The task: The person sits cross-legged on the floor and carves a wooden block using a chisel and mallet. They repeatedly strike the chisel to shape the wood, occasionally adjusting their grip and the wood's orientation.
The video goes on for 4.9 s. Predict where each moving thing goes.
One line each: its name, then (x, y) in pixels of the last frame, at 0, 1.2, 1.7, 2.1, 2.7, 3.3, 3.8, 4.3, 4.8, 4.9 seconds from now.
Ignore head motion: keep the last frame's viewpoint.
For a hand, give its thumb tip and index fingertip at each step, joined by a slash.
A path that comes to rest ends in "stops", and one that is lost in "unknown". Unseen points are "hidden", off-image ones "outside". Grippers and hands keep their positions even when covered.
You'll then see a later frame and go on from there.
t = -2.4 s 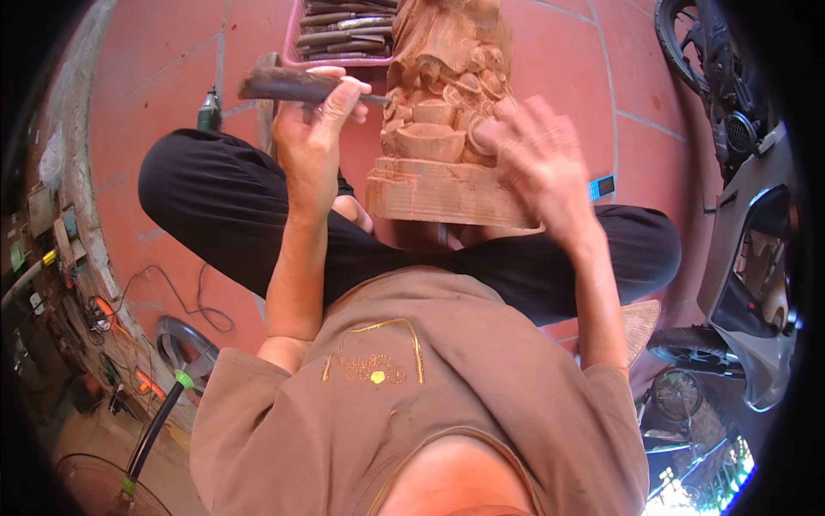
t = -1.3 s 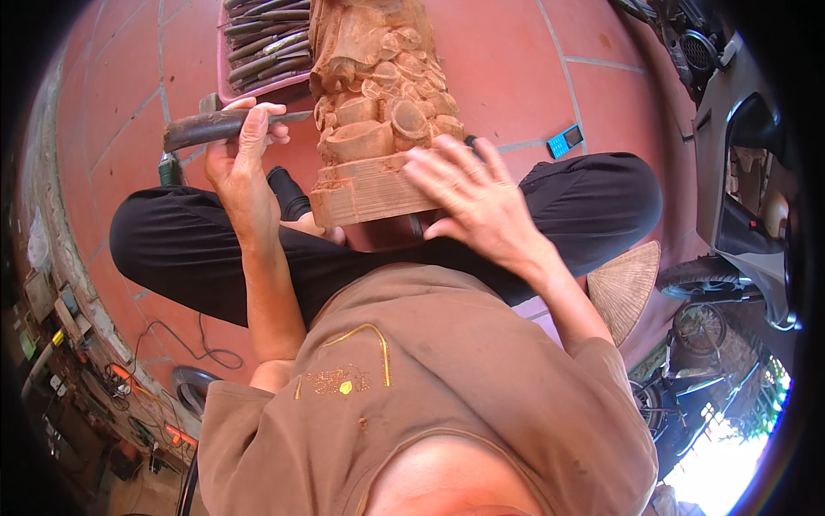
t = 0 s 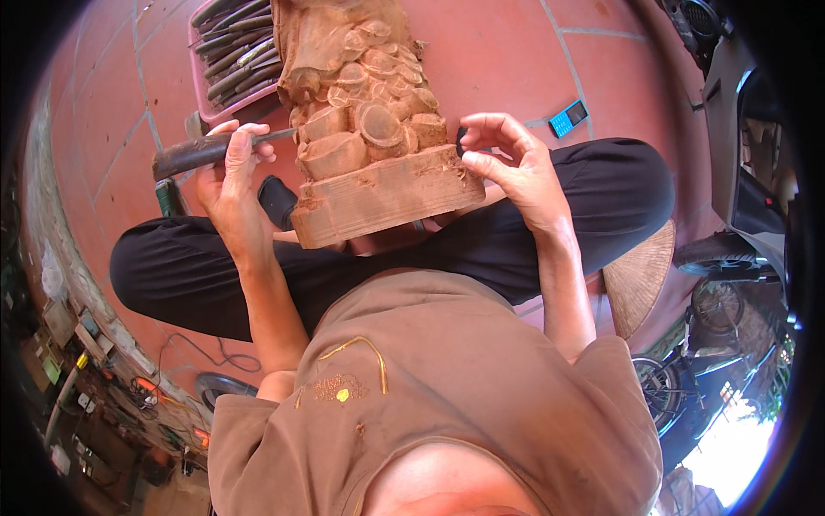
chisel with dark wooden handle: (217, 150) (500, 137) (433, 128) (466, 139) (461, 134) (439, 141) (422, 136) (380, 147) (391, 185) (374, 192)
left hand: (237, 134)/(238, 120) (486, 164)/(489, 125) (434, 170)/(435, 158) (461, 166)/(461, 153) (457, 161)/(458, 147) (453, 168)/(461, 149) (425, 167)/(427, 152) (408, 176)/(416, 153) (424, 189)/(428, 166) (411, 190)/(413, 173)
right hand: (465, 157)/(462, 126) (473, 161)/(463, 143) (420, 194)/(444, 146) (423, 197)/(443, 149) (429, 191)/(443, 147) (425, 191)/(439, 146) (425, 190)/(434, 149) stops

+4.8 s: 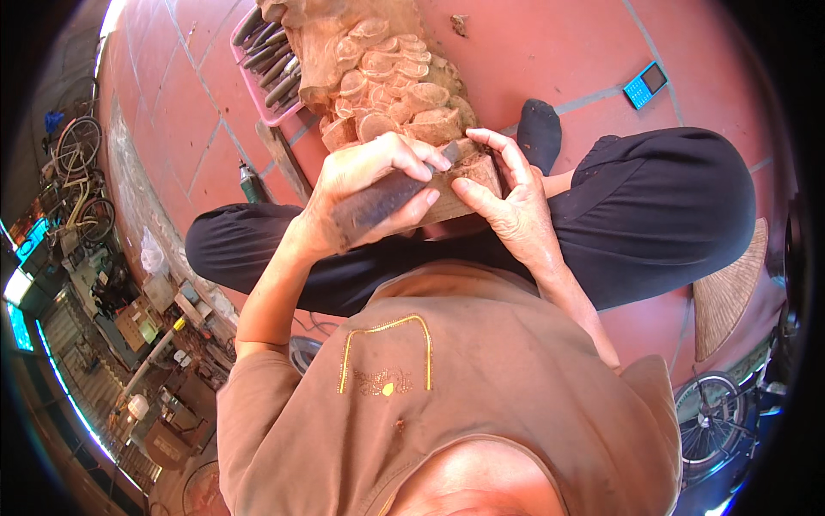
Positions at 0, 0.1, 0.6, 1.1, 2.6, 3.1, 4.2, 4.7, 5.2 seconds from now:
chisel with dark wooden handle: (391, 196) (371, 206) (353, 201) (347, 203) (361, 201) (360, 208) (266, 176) (310, 181) (362, 177)
left hand: (432, 194)/(425, 173) (417, 198)/(406, 184) (403, 193)/(387, 178) (391, 197)/(384, 184) (413, 198)/(403, 187) (398, 199)/(389, 186) (306, 151)/(293, 148) (360, 173)/(350, 155) (412, 186)/(409, 163)
right hand: (451, 188)/(467, 141) (449, 188)/(465, 142) (456, 183)/(469, 140) (459, 180)/(470, 137) (459, 186)/(468, 145) (463, 179)/(469, 140) (437, 156)/(439, 136) (437, 166)/(437, 137) (456, 173)/(462, 133)

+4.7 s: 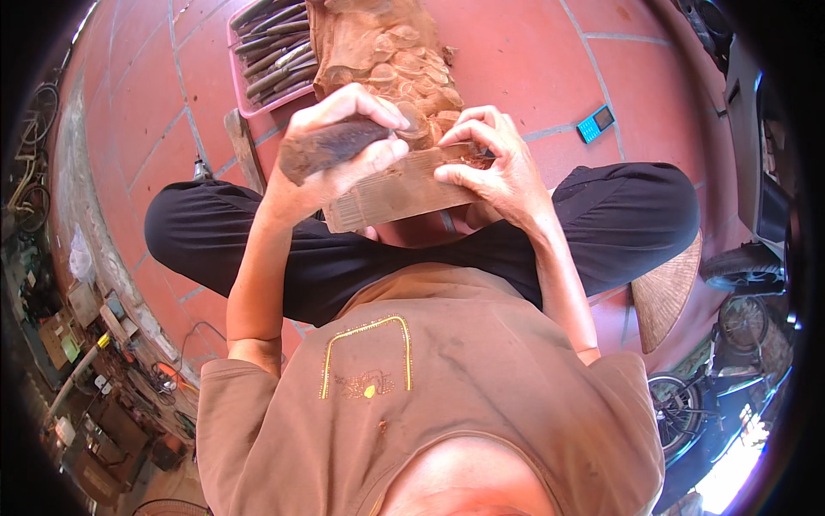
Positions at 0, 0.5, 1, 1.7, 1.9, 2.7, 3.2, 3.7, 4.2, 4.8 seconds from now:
chisel with dark wooden handle: (340, 144) (393, 151) (408, 161) (340, 130) (385, 170) (488, 121) (523, 95) (577, 118) (534, 109) (557, 144)
flat wooden mallet stick: (245, 151) (245, 151) (245, 151) (245, 151) (245, 151) (248, 149) (249, 149) (246, 152) (193, 142) (263, 124)
left hand: (395, 146)/(391, 126) (440, 167)/(441, 145) (450, 169)/(450, 154) (407, 145)/(396, 136) (421, 171)/(421, 158) (245, 91)/(238, 82) (280, 158)/(253, 166) (242, 133)/(245, 138) (197, 97)/(207, 86) (295, 75)/(299, 44)
right hand: (446, 161)/(450, 135) (460, 170)/(466, 137) (461, 186)/(467, 143) (483, 152)/(488, 122) (488, 138)/(490, 110) (503, 100)/(491, 93) (530, 94)/(536, 63) (570, 119)/(578, 82) (544, 95)/(533, 70) (533, 157)/(548, 111)

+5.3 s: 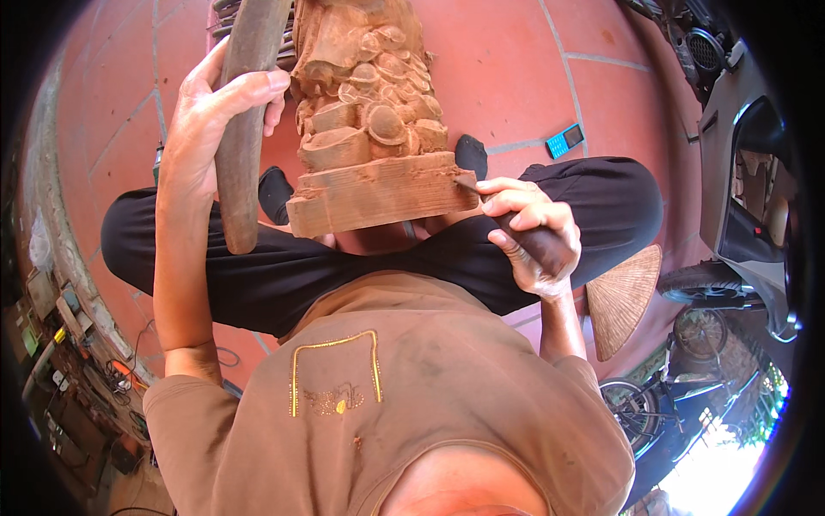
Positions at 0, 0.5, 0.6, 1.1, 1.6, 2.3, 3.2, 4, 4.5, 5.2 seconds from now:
chisel with dark wooden handle: (522, 230) (519, 232) (515, 215) (513, 161) (493, 145) (472, 150) (493, 141) (479, 144) (512, 136) (466, 143)
flat wooden mallet stick: (245, 114) (254, 113) (254, 114) (255, 108) (444, 13) (616, 155) (524, 28) (578, 95) (491, 55) (490, 108)
left hand: (284, 75)/(282, 52) (293, 82)/(293, 46) (293, 83)/(294, 47) (300, 83)/(296, 38) (353, 120)/(341, 32) (404, 193)/(446, 59) (376, 144)/outside (393, 194)/(421, 11) (365, 152)/(386, 5) (364, 186)/(399, 31)
right hand: (482, 234)/(510, 225) (479, 231)/(508, 222) (481, 221)/(514, 199) (477, 176)/(506, 139) (458, 167)/(467, 130) (447, 164)/(455, 146) (459, 161)/(467, 126) (441, 169)/(449, 135) (473, 152)/(483, 115) (429, 170)/(436, 132)

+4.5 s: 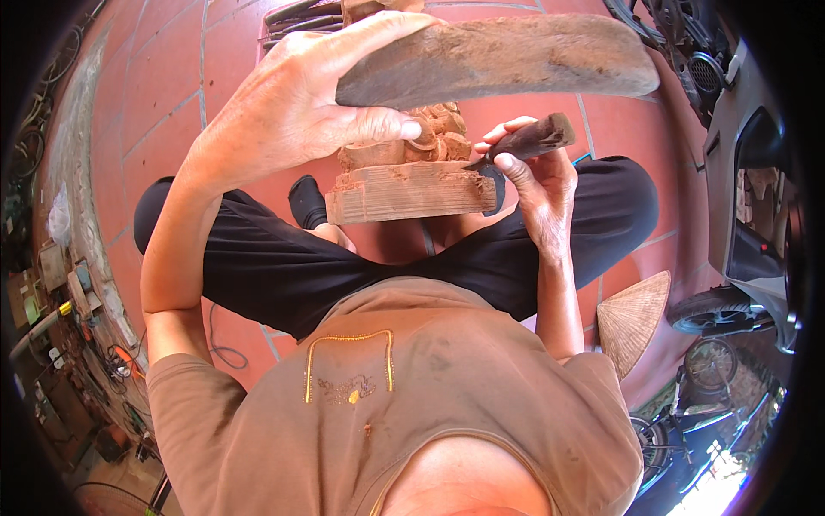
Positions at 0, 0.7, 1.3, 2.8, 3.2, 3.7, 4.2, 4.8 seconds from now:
chisel with dark wooden handle: (522, 142) (484, 146) (522, 140) (514, 119) (474, 137) (502, 119) (502, 117) (482, 116)
flat wooden mallet stick: (496, 58) (501, 85) (470, 59) (455, 55) (448, 33) (473, 61) (462, 38) (452, 35)
left hand: (404, 133)/(427, 26) (402, 158)/(436, 43) (384, 132)/(404, 25) (382, 123)/(403, 24) (380, 113)/(385, 2) (404, 151)/(410, 24) (388, 129)/(393, 8) (381, 126)/(386, 7)
right hand: (490, 155)/(498, 124) (452, 167)/(459, 137) (490, 154)/(499, 125) (483, 132)/(497, 107) (447, 163)/(451, 129) (469, 133)/(480, 104) (471, 131)/(482, 102) (449, 142)/(460, 106)

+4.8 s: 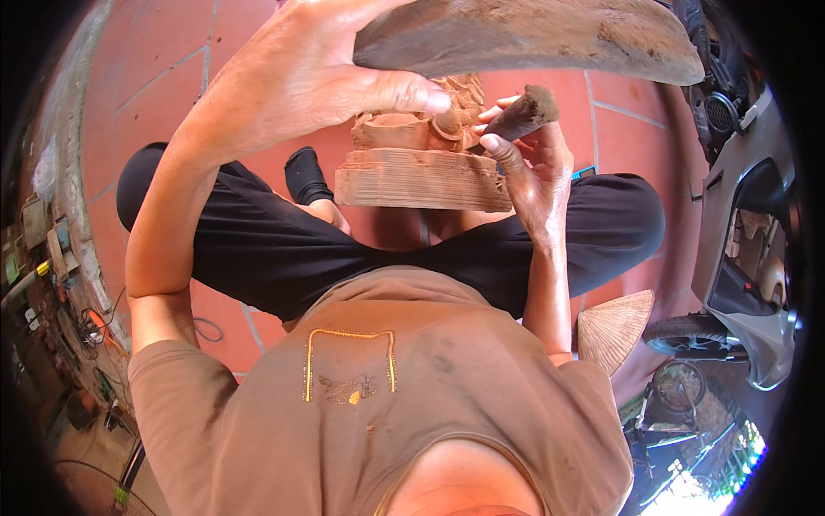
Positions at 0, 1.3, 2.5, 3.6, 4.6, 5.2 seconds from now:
chisel with dark wooden handle: (518, 117) (513, 149) (525, 148) (557, 140) (538, 174) (563, 144)
flat wooden mallet stick: (528, 34) (566, 89) (533, 60) (535, 66) (598, 139) (550, 67)
left hand: (431, 110)/outside (447, 159)/(515, 36) (444, 130)/outside (439, 131)/(488, 8) (481, 185)/(566, 86) (470, 127)/(525, 12)
right hand: (480, 137)/(497, 102) (476, 164)/(487, 140) (492, 162)/(504, 131) (529, 145)/(544, 122) (515, 172)/(523, 153) (540, 142)/(558, 124)

